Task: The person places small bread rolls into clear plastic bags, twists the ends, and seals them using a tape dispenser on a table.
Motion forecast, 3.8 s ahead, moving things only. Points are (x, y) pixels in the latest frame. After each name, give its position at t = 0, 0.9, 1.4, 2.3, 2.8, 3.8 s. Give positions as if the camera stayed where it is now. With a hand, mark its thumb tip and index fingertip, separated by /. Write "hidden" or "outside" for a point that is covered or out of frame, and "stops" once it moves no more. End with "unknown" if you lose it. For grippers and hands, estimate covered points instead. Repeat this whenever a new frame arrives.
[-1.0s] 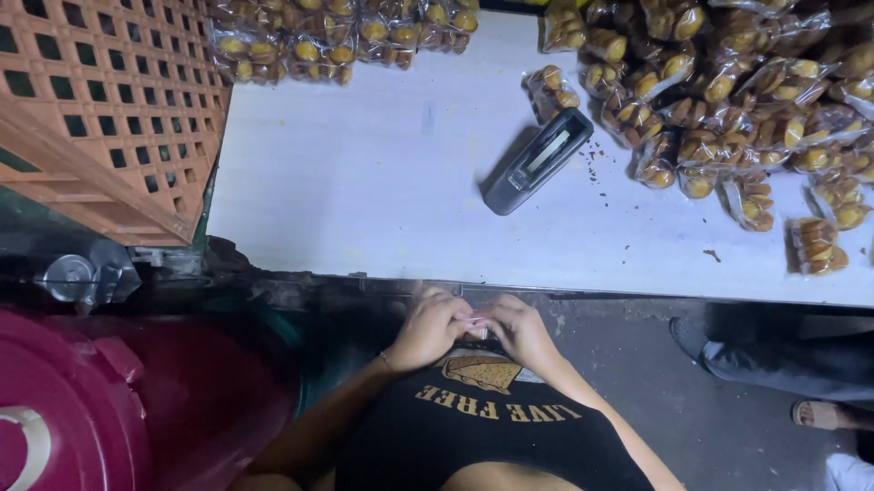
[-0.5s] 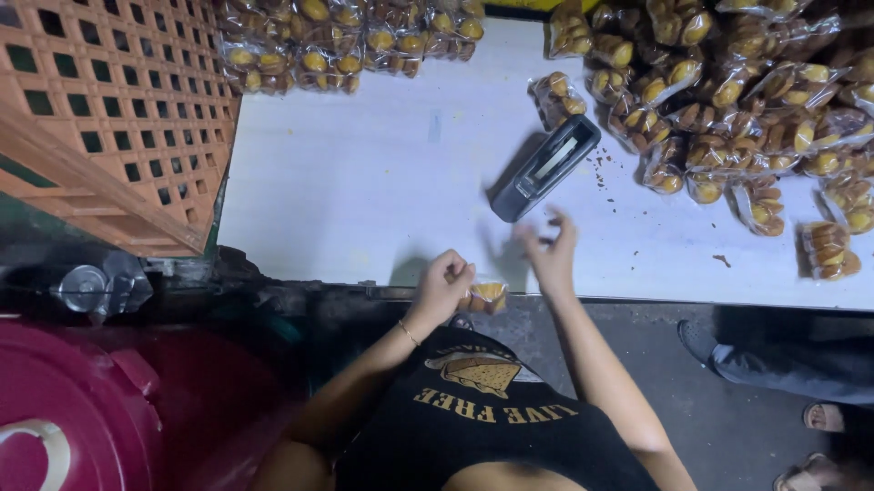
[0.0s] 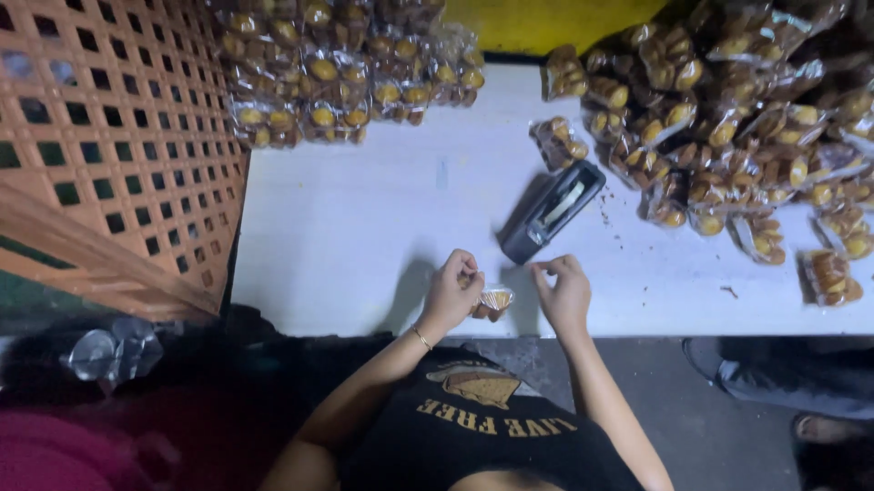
clear bag of bread rolls: (492, 301) outside hidden hidden hidden hidden
clear bag of yellow bread rolls: (456, 80) (459, 83) (486, 255) (499, 361) (506, 355) (496, 259)
left hand: (481, 277)/(471, 270) (455, 83)/(444, 77) (477, 203)/(479, 212) (506, 358)/(498, 323) (494, 333)/(483, 328) (496, 233)/(488, 222)
right hand: (533, 268)/(535, 269) (673, 180)/(702, 167) (493, 269)/(499, 258) (513, 356)/(508, 348) (502, 319)/(515, 302) (489, 254)/(504, 247)

